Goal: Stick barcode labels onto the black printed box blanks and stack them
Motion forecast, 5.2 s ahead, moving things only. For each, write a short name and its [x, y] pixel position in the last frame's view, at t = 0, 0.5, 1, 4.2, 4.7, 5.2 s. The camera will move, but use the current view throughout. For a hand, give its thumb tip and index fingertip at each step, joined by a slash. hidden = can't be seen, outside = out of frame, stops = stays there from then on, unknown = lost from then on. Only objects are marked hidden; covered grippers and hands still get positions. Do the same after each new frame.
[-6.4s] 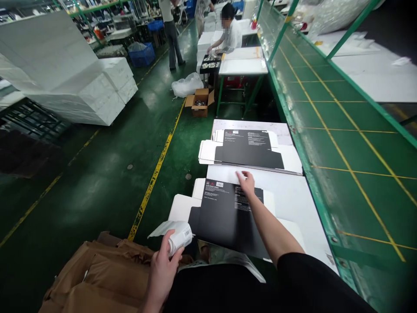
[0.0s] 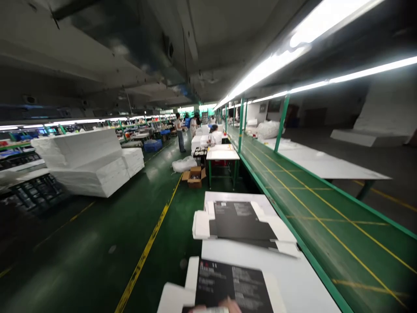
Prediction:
small white barcode label: hidden hidden hidden outside [218, 289] [214, 266]

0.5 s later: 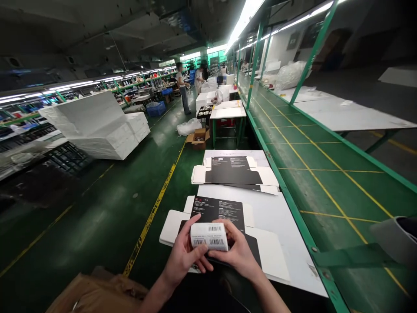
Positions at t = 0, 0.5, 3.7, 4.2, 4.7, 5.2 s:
roll of white barcode labels: [208, 237] [217, 240] [139, 248] [167, 224] [176, 236] [185, 235]
small white barcode label: hidden hidden [211, 230] [208, 213] [208, 201] [207, 202]
left hand: [208, 244]/[198, 216] [217, 252]/[210, 229] [137, 246]/[140, 238] [165, 221]/[165, 220] [175, 232]/[172, 234] [186, 231]/[181, 233]
right hand: [210, 252]/[214, 225] [224, 263]/[223, 223] [209, 227]/[216, 235] [207, 211]/[213, 214] [207, 200]/[211, 202] [207, 201]/[210, 201]

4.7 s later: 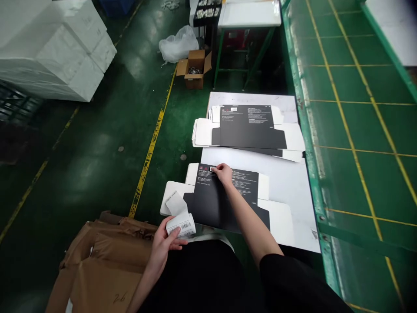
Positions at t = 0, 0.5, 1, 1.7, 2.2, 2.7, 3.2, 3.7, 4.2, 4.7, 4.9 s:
roll of white barcode labels: [181, 226] [194, 226] [193, 227] [192, 225] [190, 224] [186, 225] [189, 220] [190, 217] stops
black printed box blank: [227, 198] [227, 198] [227, 198] [227, 198] [227, 198] [227, 198] [227, 199] [229, 196] [239, 134] [229, 147] [230, 145]
small white barcode label: [213, 169] [212, 170] [212, 169] [212, 168] [214, 169] [214, 169] [214, 169] [217, 160] [230, 105] [224, 122] [224, 119]
left hand: [181, 225]/[175, 218] [196, 226]/[187, 218] [195, 227]/[186, 219] [195, 225]/[185, 217] [193, 224]/[184, 217] [189, 224]/[180, 217] [191, 220]/[182, 213] [193, 216]/[182, 209] stops
right hand: [212, 168]/[217, 170] [212, 169]/[216, 169] [212, 168]/[216, 169] [212, 168]/[216, 168] [216, 160]/[216, 161] [219, 153]/[213, 160] [215, 165]/[219, 159] [224, 167]/[227, 162] [237, 122]/[247, 107] [211, 162]/[221, 145] [214, 164]/[218, 146]

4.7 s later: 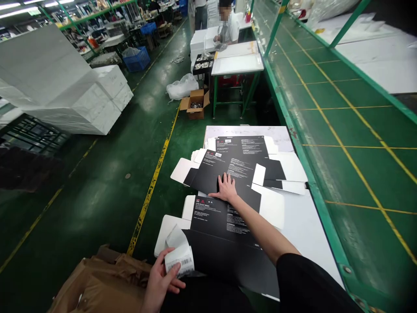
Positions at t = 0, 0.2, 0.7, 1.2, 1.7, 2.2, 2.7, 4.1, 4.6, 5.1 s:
roll of white barcode labels: [179, 260] [181, 260] [178, 261] [183, 257] [197, 282] [203, 283] [195, 288] [199, 277] [193, 268] [178, 253]
black printed box blank: [226, 178] [226, 176] [242, 160] [243, 163] stops
small white barcode label: [218, 155] [218, 152] [227, 143] [226, 147] stops
small white barcode label: hidden hidden hidden hidden hidden hidden hidden hidden [200, 268] [214, 217]
left hand: [180, 259]/[172, 249] [183, 259]/[174, 249] [179, 259]/[171, 249] [183, 262]/[178, 236] [193, 309]/[183, 241] [200, 310]/[193, 254] [197, 304]/[193, 260] [198, 289]/[200, 258] [194, 279]/[195, 249] [177, 264]/[175, 244]
right hand: [209, 194]/[218, 175] [212, 195]/[215, 176] [236, 176]/[233, 171] [192, 274]/[187, 234] outside/[199, 259] outside/[200, 253] [206, 305]/[193, 290] [211, 288]/[203, 282] [206, 276]/[201, 278] [215, 217]/[217, 218]

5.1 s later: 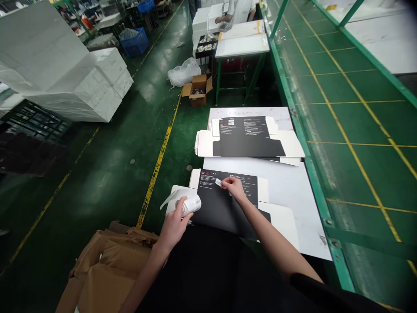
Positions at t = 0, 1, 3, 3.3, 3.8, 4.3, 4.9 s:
roll of white barcode labels: [190, 204] [185, 208] [186, 212] [188, 210] [188, 210] [192, 212] [193, 210]
black printed box blank: [229, 203] [229, 203] [229, 203] [229, 200] [239, 164] [237, 143] [243, 137]
small white barcode label: [219, 183] [215, 174] [215, 174] [216, 172] [226, 141] [223, 127] [230, 122]
left hand: [190, 212]/[187, 199] [184, 216]/[182, 203] [185, 219]/[182, 207] [187, 219]/[185, 205] [187, 218]/[185, 204] [190, 219]/[189, 205] [193, 217]/[187, 202]
right hand: [220, 183]/[221, 184] [213, 173]/[217, 174] [220, 163]/[224, 163] [224, 183]/[226, 172] [236, 147]/[235, 137] [225, 163]/[229, 156] [206, 163]/[205, 157]

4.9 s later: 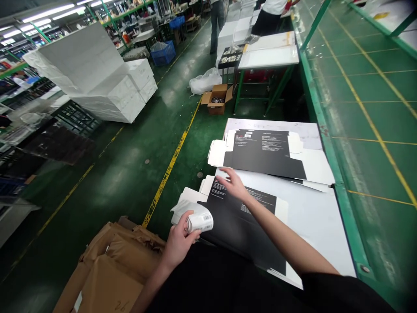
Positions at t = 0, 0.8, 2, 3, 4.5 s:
small white barcode label: hidden [219, 222] [220, 199] [228, 183] [229, 184]
left hand: [199, 230]/[194, 213] [208, 233]/[203, 213] [197, 221]/[190, 209] [192, 225]/[186, 213] [193, 226]/[188, 213]
right hand: [219, 176]/[217, 169] [217, 227]/[210, 218] [222, 201]/[220, 201] [228, 183]/[228, 184] [230, 182]/[238, 182]

